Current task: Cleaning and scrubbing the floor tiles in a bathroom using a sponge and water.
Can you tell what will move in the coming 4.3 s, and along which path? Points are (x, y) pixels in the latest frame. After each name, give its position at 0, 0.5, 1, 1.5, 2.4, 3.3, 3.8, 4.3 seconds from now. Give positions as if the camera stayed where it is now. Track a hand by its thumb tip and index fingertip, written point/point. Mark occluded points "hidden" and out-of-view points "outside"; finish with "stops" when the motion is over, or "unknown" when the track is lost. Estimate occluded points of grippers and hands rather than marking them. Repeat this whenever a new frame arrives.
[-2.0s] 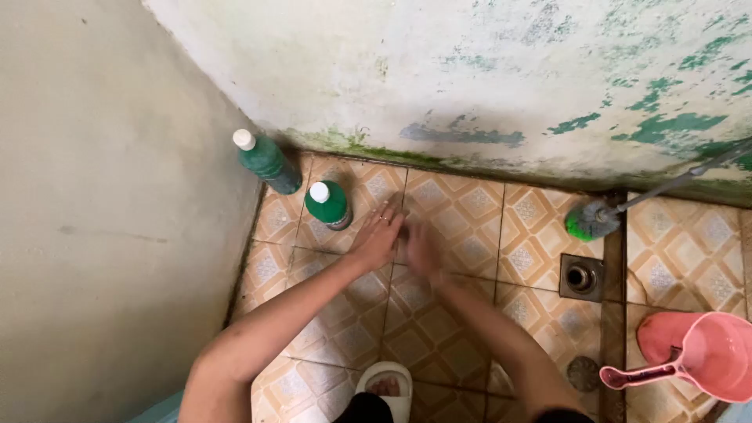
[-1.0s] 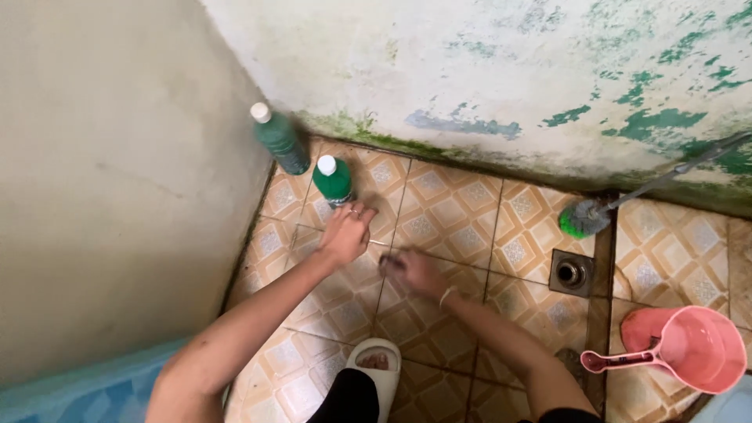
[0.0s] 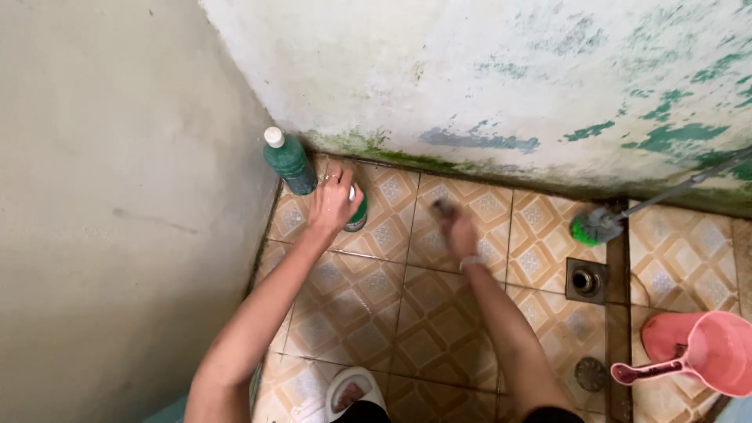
small dark scrubbing sponge: (443, 209) (439, 179) (432, 176) (416, 183) (365, 201) (315, 210) (349, 188) (351, 207)
bright green cleaner bottle with white cap: (354, 209) (354, 238) (356, 255) (350, 264) stops
dull green cleaner bottle with off-white cap: (289, 161) (289, 161) (289, 161) (289, 161) (247, 191) (265, 242) (274, 253) (266, 237)
left hand: (356, 185)/(350, 178) (354, 224)/(346, 218) (355, 247)/(353, 237) (374, 221)/(359, 203) (239, 173)/(231, 149) (235, 228)/(241, 199) (245, 242)/(249, 216) (297, 214)/(295, 197)
right hand: (442, 214)/(435, 208) (430, 184)/(428, 173) (427, 191)/(429, 171) (410, 193)/(413, 174) (365, 212)/(362, 193) (317, 208)/(312, 196) (336, 197)/(350, 203) (357, 204)/(368, 202)

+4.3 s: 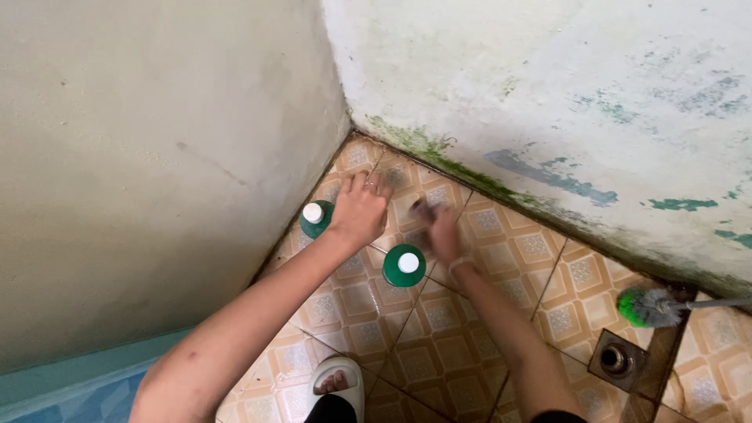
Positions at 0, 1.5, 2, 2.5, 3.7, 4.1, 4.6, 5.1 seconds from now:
small dark scrubbing sponge: (421, 209) (540, 315) (535, 298) (534, 256) (507, 220) (517, 219) (530, 214) (491, 210)
pink plastic water dipper: hidden outside outside (657, 234) (385, 123) (395, 122) (457, 147) (522, 175)
left hand: (380, 210)/(383, 191) outside (654, 417)/(645, 400) (507, 221)/(494, 209) (362, 124)/(356, 131) (379, 127)/(377, 137) (416, 169)/(403, 175) (445, 199)/(426, 199)
right hand: (429, 209)/(439, 209) (529, 324)/(541, 307) (527, 305)/(540, 291) (531, 274)/(531, 249) (501, 233)/(504, 213) (512, 233)/(514, 213) (519, 226)/(535, 208) (501, 212)/(497, 208)

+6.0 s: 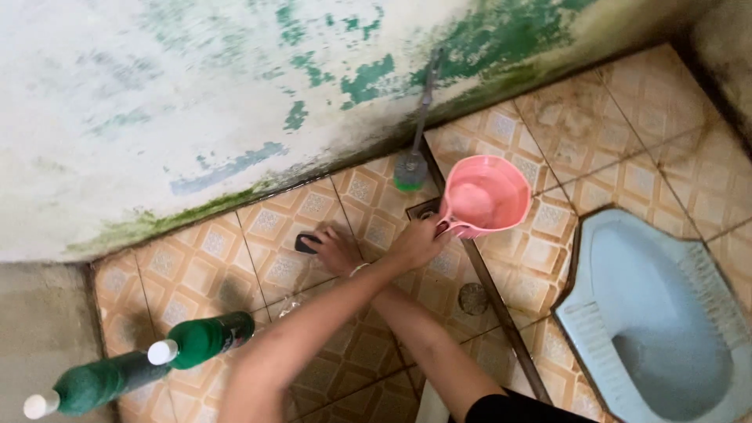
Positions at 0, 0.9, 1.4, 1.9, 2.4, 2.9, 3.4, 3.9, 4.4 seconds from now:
small dark scrubbing sponge: (308, 243) (272, 234) (215, 268) (170, 265) (166, 322) (153, 322) (144, 279) (183, 271) (210, 273)
dull green cleaner bottle with off-white cap: (100, 382) (100, 382) (114, 354) (98, 380) (73, 394) outside outside (32, 339) outside
pink plastic water dipper: (484, 196) (496, 172) hidden hidden hidden hidden hidden hidden hidden
left hand: (453, 230)/(444, 226) (182, 234)/(156, 227) (137, 352)/(82, 337) (122, 379)/(81, 373) (100, 392)/(65, 391) (107, 420)/(70, 414) outside/(77, 421) (94, 329)/(53, 326) (45, 266)/outside
right hand: (314, 267)/(302, 240) (286, 244)/(267, 234) (214, 276)/(228, 268) (179, 277)/(167, 259) (161, 303)/(158, 286) (165, 328)/(150, 336) (147, 290)/(150, 287) (195, 266)/(174, 262) (232, 276)/(204, 282)

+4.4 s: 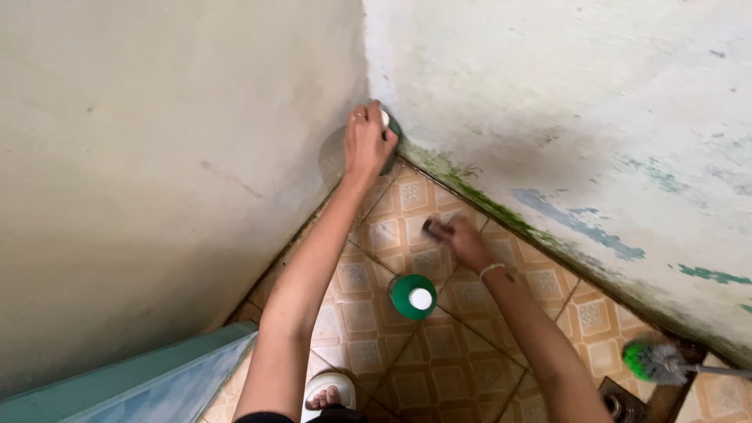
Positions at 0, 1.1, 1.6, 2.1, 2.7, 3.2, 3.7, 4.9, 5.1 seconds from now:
small dark scrubbing sponge: (432, 228) (433, 188) (434, 196) (408, 210) (410, 196) (389, 216) (347, 268) (327, 242) (357, 208)
bright green cleaner bottle with white cap: (414, 296) (453, 320) (441, 297) (377, 200) (354, 184) (395, 160) stops
dull green cleaner bottle with off-white cap: (388, 133) (364, 153) stops
left hand: (388, 132)/(378, 102) (434, 326)/(471, 304) (431, 304)/(447, 285) (379, 215)/(375, 179) (352, 179)/(343, 151) (353, 222)/(346, 198) (326, 274)/(325, 257) (321, 280)/(320, 263) (323, 280)/(318, 266)
right hand: (439, 245)/(424, 231) (435, 208)/(415, 199) (444, 208)/(438, 187) (416, 225)/(401, 205) (423, 213)/(408, 187) (398, 230)/(402, 217) (354, 266)/(359, 249) (352, 242)/(344, 221) (362, 234)/(363, 223)

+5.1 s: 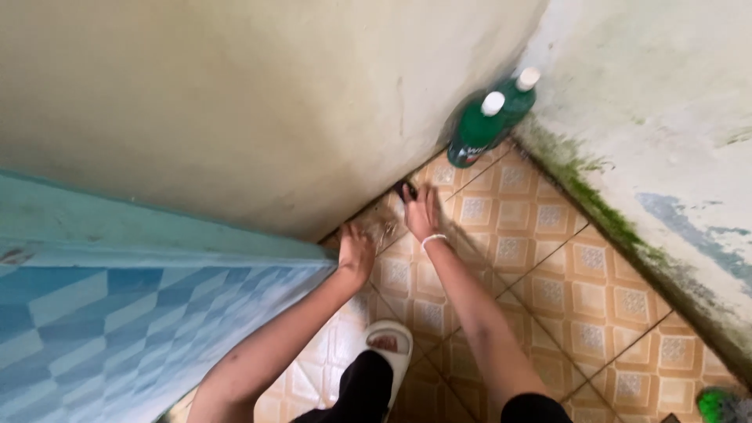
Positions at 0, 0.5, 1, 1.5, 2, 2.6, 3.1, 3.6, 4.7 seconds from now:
small dark scrubbing sponge: (405, 190) (431, 205) (411, 238) (409, 260) (466, 251) (498, 247) (494, 288) (496, 357) (594, 399)
left hand: (367, 250)/(363, 236) (374, 255)/(369, 240) (382, 253)/(380, 239) (385, 255)/(384, 239) (404, 262)/(408, 245) (420, 279)/(427, 260) (433, 281)/(439, 267) (455, 304)/(464, 291) (496, 339)/(509, 329)
right hand: (405, 216)/(408, 206) (436, 209)/(443, 208) (422, 243)/(427, 233) (422, 257)/(428, 251) (462, 253)/(472, 254) (500, 246)/(505, 252) (495, 298)/(502, 295) (495, 366)/(488, 346) (576, 405)/(588, 393)

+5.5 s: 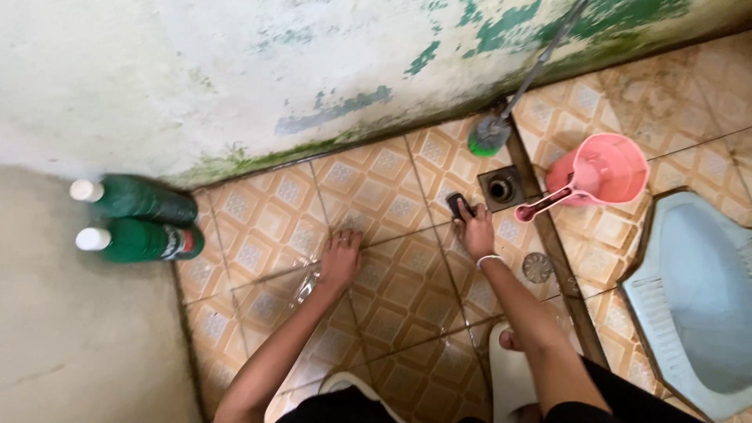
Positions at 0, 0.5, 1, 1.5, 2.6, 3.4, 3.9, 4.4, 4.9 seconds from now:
small dark scrubbing sponge: (459, 206) (463, 220) (423, 249) (372, 261) (233, 225) (231, 258) (219, 253) (284, 226) (367, 230)
left hand: (357, 252)/(358, 232) (358, 253)/(362, 233) (354, 251)/(357, 230) (316, 239)/(320, 210) (225, 268)/(205, 240) (217, 329)/(200, 299) (217, 346)/(200, 319) (240, 306)/(227, 279) (310, 258)/(301, 232)
right hand: (455, 219)/(446, 211) (460, 226)/(459, 218) (443, 232)/(423, 235) (381, 268)/(363, 259) (253, 228)/(227, 222) (229, 260)/(246, 251) (226, 269)/(226, 255) (278, 238)/(288, 232) (369, 240)/(359, 236)

